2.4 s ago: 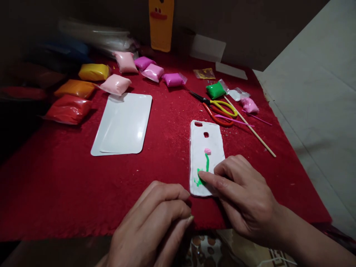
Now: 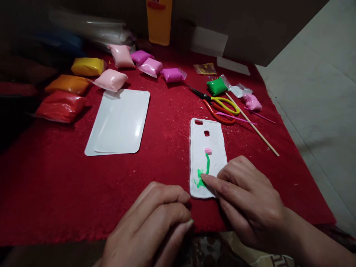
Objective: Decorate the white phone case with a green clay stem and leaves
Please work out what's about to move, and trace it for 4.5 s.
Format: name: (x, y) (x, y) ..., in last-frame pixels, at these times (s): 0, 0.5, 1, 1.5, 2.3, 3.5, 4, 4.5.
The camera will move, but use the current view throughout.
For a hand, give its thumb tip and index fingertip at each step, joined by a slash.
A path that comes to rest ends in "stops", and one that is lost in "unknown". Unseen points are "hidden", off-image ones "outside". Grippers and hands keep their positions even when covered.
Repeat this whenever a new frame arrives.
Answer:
white phone case: (207, 157) (207, 157) (209, 158) (210, 163) (213, 164) stops
small piece of green clay: hidden hidden hidden hidden hidden (185, 224) (220, 228) (247, 240)
left hand: (180, 217)/(191, 225) (179, 218)/(191, 225) (180, 218)/(191, 225) (180, 219)/(192, 221) (180, 218)/(190, 220) (180, 223)/(188, 229) (195, 236)/(226, 232) (203, 246)/(222, 212)
right hand: (222, 189)/(205, 185) (226, 194)/(206, 188) (226, 195)/(206, 193) (237, 190)/(228, 195) (234, 189)/(221, 192) (244, 207)/(227, 205) (232, 229)/(203, 240) (250, 240)/(221, 242)

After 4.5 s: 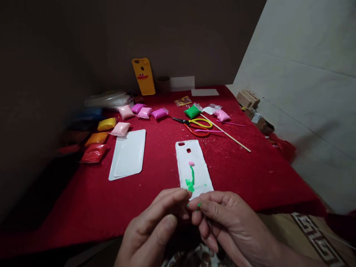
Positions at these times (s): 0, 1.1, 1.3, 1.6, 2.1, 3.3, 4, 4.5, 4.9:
small piece of green clay: (200, 205) (210, 186) (211, 183) hidden hidden (203, 147) hidden hidden (194, 139)
left hand: (176, 214)/(187, 194) (185, 234)/(199, 214) (178, 239)/(185, 211) (169, 202)/(182, 198) (182, 148)/(188, 148) (192, 139)/(196, 139) (196, 139)/(198, 145) (190, 135)/(192, 137) (189, 138)/(195, 137)
right hand: (195, 202)/(189, 212) (190, 197)/(194, 216) (208, 181)/(209, 194) (216, 177)/(213, 176) (203, 137)/(204, 140) (200, 133)/(195, 135) (204, 127)/(195, 128) (197, 135)/(189, 138) (195, 136)/(189, 137)

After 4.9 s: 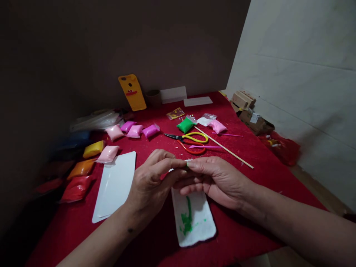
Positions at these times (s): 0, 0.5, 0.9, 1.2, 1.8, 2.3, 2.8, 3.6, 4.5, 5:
small piece of green clay: (186, 168) (186, 169) (187, 168) (188, 168) (190, 167) (191, 167) (186, 174) (185, 176) stops
left hand: (180, 168)/(187, 166) (184, 169)/(181, 174) (185, 170)/(179, 176) (170, 183)/(172, 187) (171, 247)/(182, 239) (182, 238)/(194, 227) (174, 192)/(175, 191) (174, 175)/(176, 180) (181, 180)/(181, 178) (182, 181)/(181, 178)
right hand: (187, 166)/(179, 167) (186, 167)/(178, 174) (184, 170)/(180, 177) (191, 162)/(187, 167) (190, 167)/(186, 170) (190, 167)/(187, 171) (185, 172)/(183, 178) (182, 173)/(185, 183) stops

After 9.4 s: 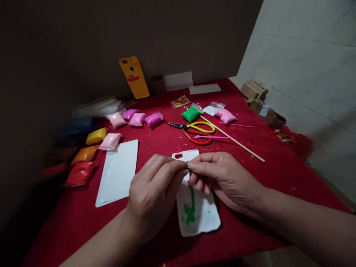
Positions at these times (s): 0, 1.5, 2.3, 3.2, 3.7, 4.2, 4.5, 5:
small piece of green clay: (187, 166) (187, 166) (188, 166) (201, 164) (207, 176) (208, 167) (211, 165) (214, 164)
left hand: (183, 169)/(185, 167) (184, 170)/(187, 169) (185, 170)/(186, 166) (166, 156)/(170, 157) (166, 138)/(169, 139) (176, 125)/(174, 118) (177, 119)/(175, 113) (138, 111)/(137, 113)
right hand: (185, 165)/(188, 175) (186, 162)/(192, 174) (184, 162)/(192, 173) (200, 162)/(206, 169) (206, 172)/(214, 182) (206, 164)/(212, 171) (210, 161)/(214, 167) (213, 161)/(215, 166)

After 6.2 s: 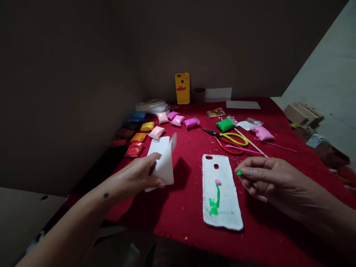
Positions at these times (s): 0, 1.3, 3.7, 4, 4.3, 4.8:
small piece of green clay: (239, 173) (176, 186) (179, 184) stops
white rounded plastic sheet: (166, 163) (175, 201) hidden (175, 189) stops
left hand: (163, 181)/(164, 170) (153, 201)/(159, 189) unknown
right hand: (238, 170)/(240, 174) (180, 182)/(175, 188) (192, 163)/(193, 169) (225, 156)/(229, 166) (237, 157)/(236, 167) (244, 156)/(241, 160)

